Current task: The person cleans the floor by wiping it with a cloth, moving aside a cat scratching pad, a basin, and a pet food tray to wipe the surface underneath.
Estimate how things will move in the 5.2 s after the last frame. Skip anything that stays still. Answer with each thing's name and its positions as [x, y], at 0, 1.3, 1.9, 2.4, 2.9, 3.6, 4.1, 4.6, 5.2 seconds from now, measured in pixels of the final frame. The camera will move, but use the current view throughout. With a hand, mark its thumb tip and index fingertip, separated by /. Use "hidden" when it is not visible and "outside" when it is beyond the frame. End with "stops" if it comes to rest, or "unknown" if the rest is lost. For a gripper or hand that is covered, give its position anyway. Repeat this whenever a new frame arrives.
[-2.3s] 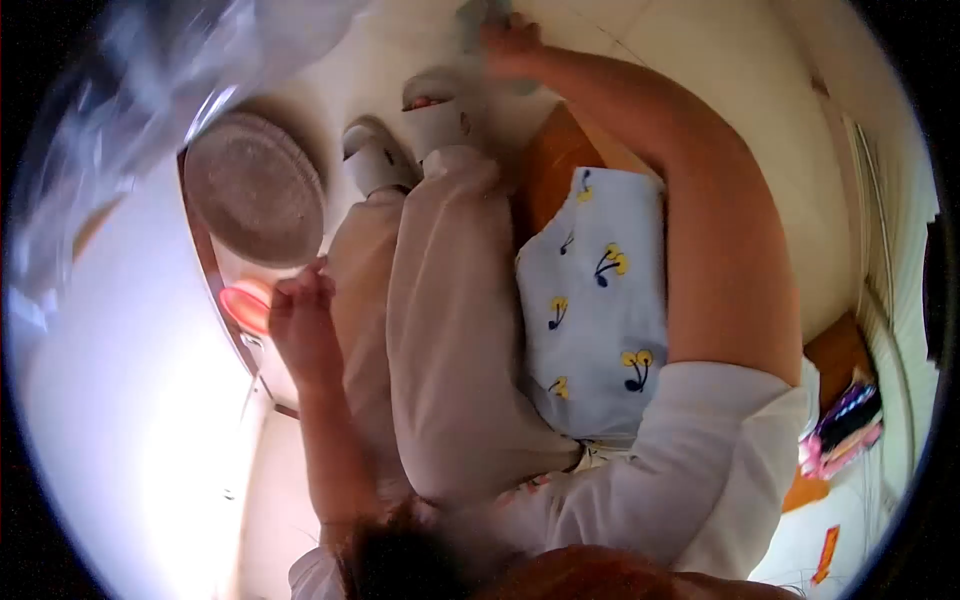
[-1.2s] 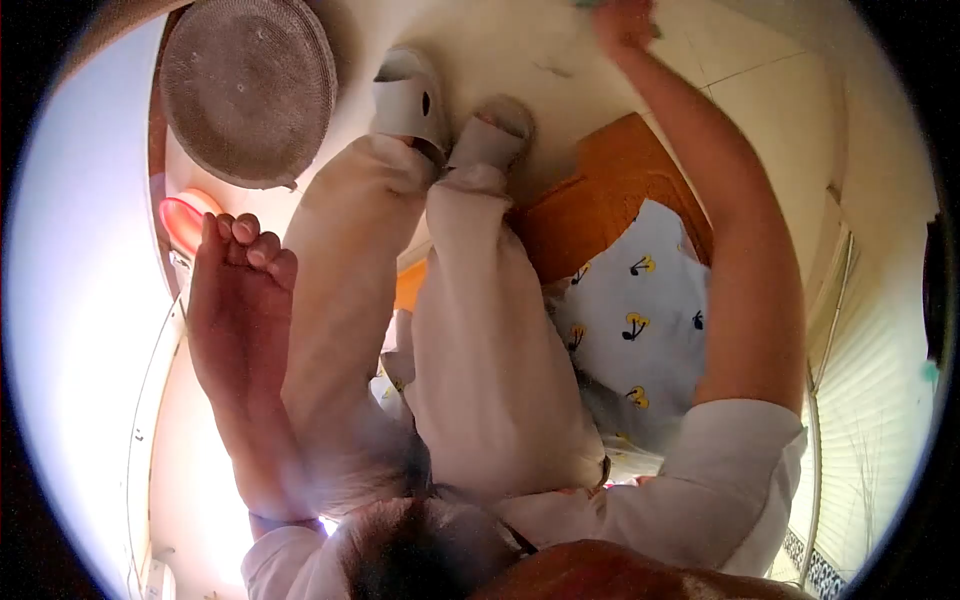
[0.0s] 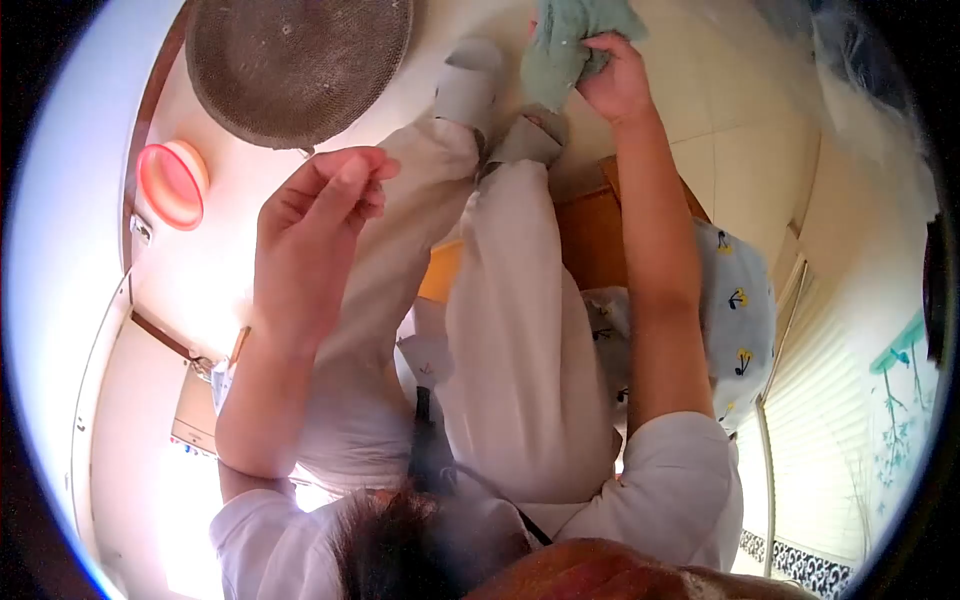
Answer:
green cleaning cloth: [567, 42] [711, 115] [578, 58] [598, 43] [438, 63] [446, 31] outside outside outside
round cardboard cat scratching pad: [297, 48] [297, 48] [297, 48] [297, 48] [297, 48] [300, 56] [289, 90] [243, 240] [260, 241]
left hand: [348, 164]/[375, 157] [540, 82]/[545, 68] [409, 88]/[403, 105] [399, 104]/[407, 107] [391, 80]/[402, 91] [319, 127]/[347, 131] [279, 159]/[288, 155] [271, 338]/[280, 327] [301, 341]/[315, 327]
right hand: [586, 35]/[562, 8] [690, 111]/[702, 123] [553, 77]/[589, 67] [590, 48]/[605, 34] [473, 77]/[459, 61] [481, 28]/[455, 11] outside outside outside

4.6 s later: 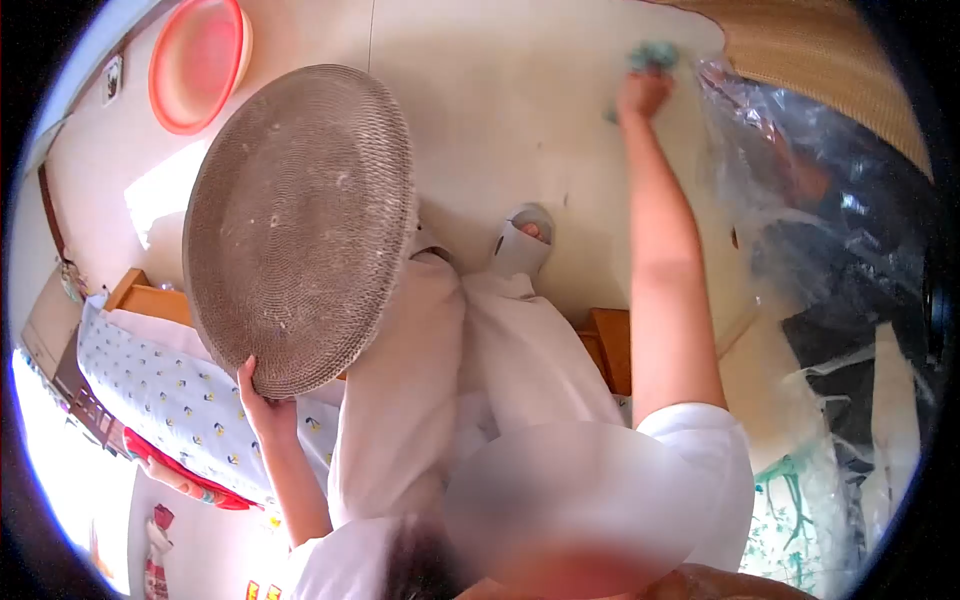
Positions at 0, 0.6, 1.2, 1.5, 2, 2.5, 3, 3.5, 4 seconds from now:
green cleaning cloth: [650, 60] outside [373, 70] [320, 145] [400, 8] [546, 7] [557, 75] [427, 136] [659, 225]
round cardboard cat scratching pad: [300, 231] [291, 231] [285, 231] [261, 253] [222, 276] [224, 238] [293, 138] [346, 66] [374, 55]
left hand: [251, 358]/[258, 343] [263, 362]/[276, 347] [270, 367]/[286, 353] [262, 384]/[283, 369] [232, 407]/[248, 396] [200, 390]/[219, 378] [207, 248]/[238, 245] [277, 158]/[288, 163] [303, 134]/[310, 130]
right hand: [628, 70]/[639, 70] outside outside [331, 128]/[308, 127] [390, 1]/[395, 1] outside [570, 77]/[574, 67] [436, 143]/[438, 134] [639, 224]/[649, 226]

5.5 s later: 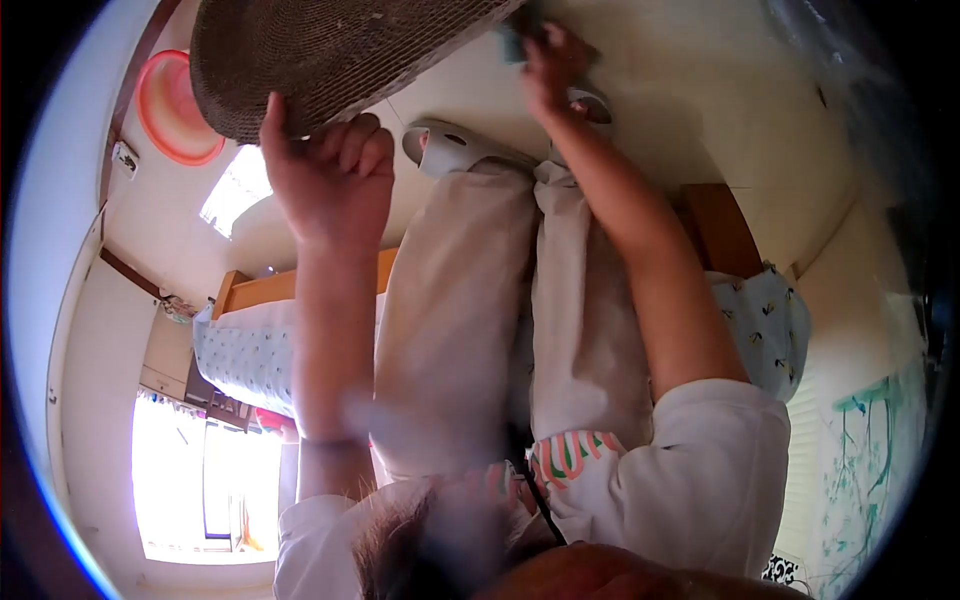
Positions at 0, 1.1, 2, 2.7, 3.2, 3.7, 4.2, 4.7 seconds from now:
green cleaning cloth: [525, 37] [691, 420] [469, 233] [595, 187] [389, 56] [521, 200] [373, 109] [483, 159]
round cardboard cat scratching pad: [333, 39] outside [388, 2] outside outside outside outside outside
left hand: [279, 101]/[315, 126] [386, 112]/[393, 114] [265, 93]/[273, 85] outside/[235, 2] outside/[232, 9] [337, 7]/[333, 20] [327, 37]/[320, 20] [257, 21]/outside
right hand: [533, 57]/[527, 35] [674, 436]/[695, 409] [484, 240]/[492, 232] [572, 179]/[581, 186] [395, 71]/[394, 52] [517, 198]/[534, 203] [394, 130]/[393, 118] [456, 167]/[479, 161]

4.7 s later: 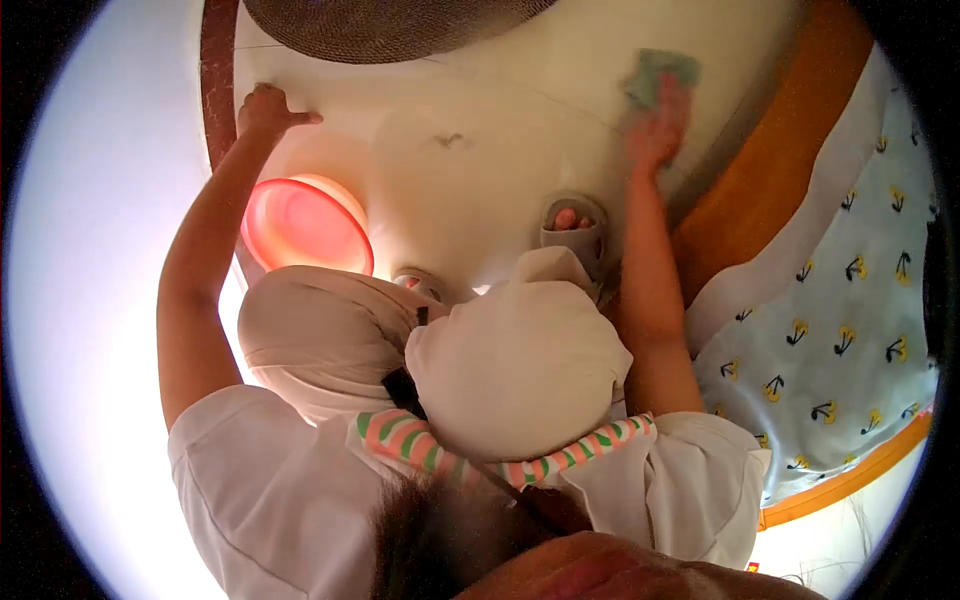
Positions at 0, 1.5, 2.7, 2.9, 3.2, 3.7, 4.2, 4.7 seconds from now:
green cleaning cloth: [660, 78] [697, 350] [537, 150] [519, 132] [566, 167] [587, 201] [652, 188] [564, 142]
left hand: [318, 123]/[271, 104] [337, 85]/[303, 57] unknown
right hand: [646, 113]/[660, 82] [689, 373]/[709, 348] unknown

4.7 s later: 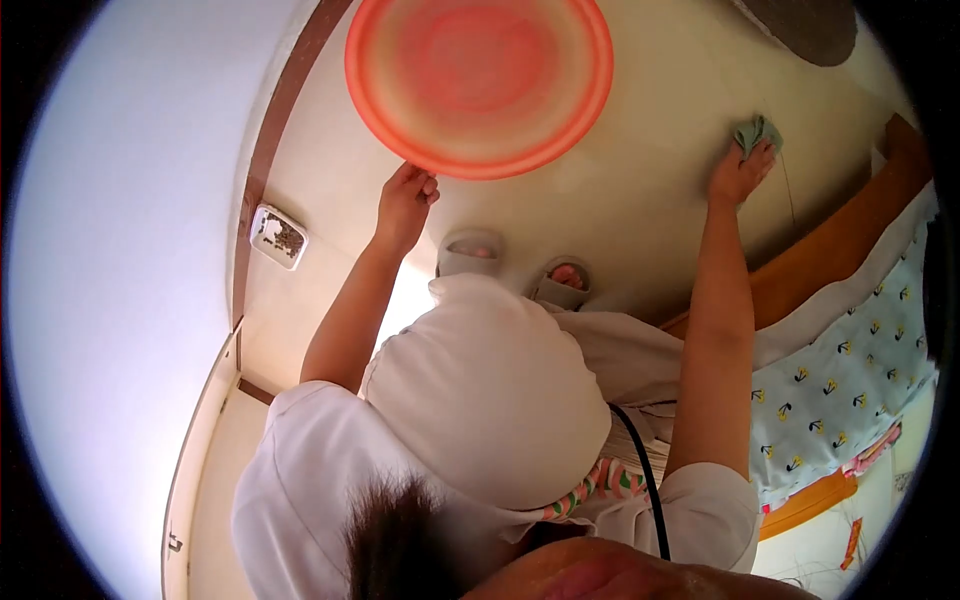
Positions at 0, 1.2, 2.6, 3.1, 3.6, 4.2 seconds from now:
green cleaning cloth: [756, 138] [742, 137] [587, 85] outside [479, 60] outside
red plastic basin: [478, 66] [483, 59] [331, 139] [333, 138] [329, 131] [336, 124]
left hand: [424, 171]/[430, 168] [449, 148]/[445, 153] [336, 245]/[332, 249] [337, 243]/[330, 251] [332, 246]/[327, 252] [330, 246]/[349, 223]
right hand: [740, 138]/[766, 138] [732, 135]/[753, 125] [605, 114]/[611, 84] [528, 14]/outside [468, 80]/[461, 51] outside

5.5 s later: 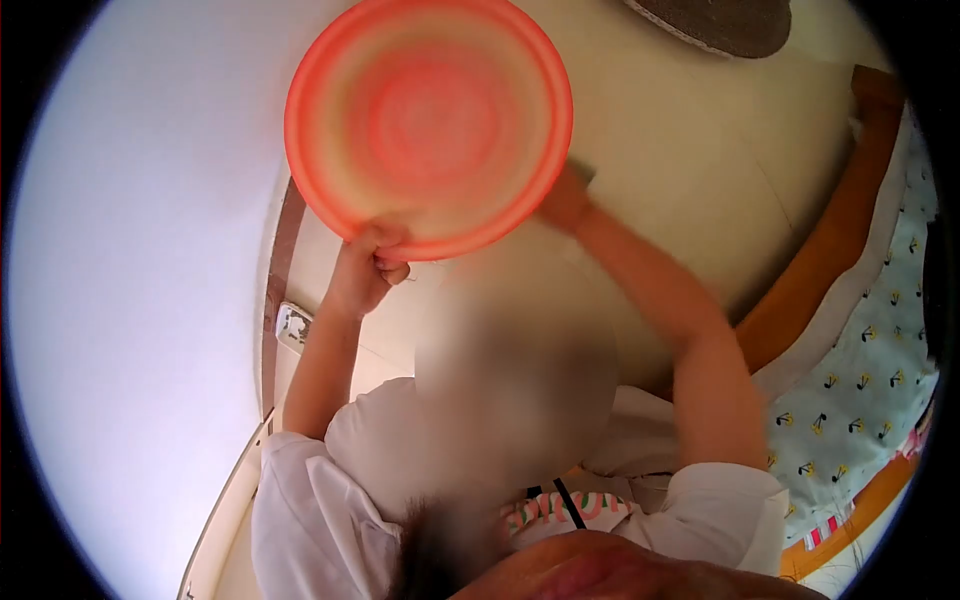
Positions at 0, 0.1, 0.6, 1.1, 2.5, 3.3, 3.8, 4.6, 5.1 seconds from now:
green cleaning cloth: [576, 175] [504, 245] [665, 97] [605, 46] [572, 204] [713, 298] [607, 285] [643, 343] [649, 333]
red plastic basin: [429, 123] [444, 112] [467, 87] [458, 86] [456, 91] [456, 91] [456, 91] hidden hidden
left hand: [390, 234]/[396, 228] [403, 219]/[400, 220] [440, 170]/[425, 177] [413, 160]/[420, 179] [335, 232]/[308, 228] [338, 228]/[313, 223] [343, 238]/[339, 230] [381, 302]/[375, 296] [372, 318]/[379, 301]
right hand: [506, 183]/[500, 148] [484, 257]/[468, 237] [672, 128]/[662, 90] [610, 57]/[583, 32] [569, 227]/[568, 195] [715, 304]/[733, 298] [604, 311]/[610, 290] [632, 356]/[647, 340] [636, 344]/[662, 332]

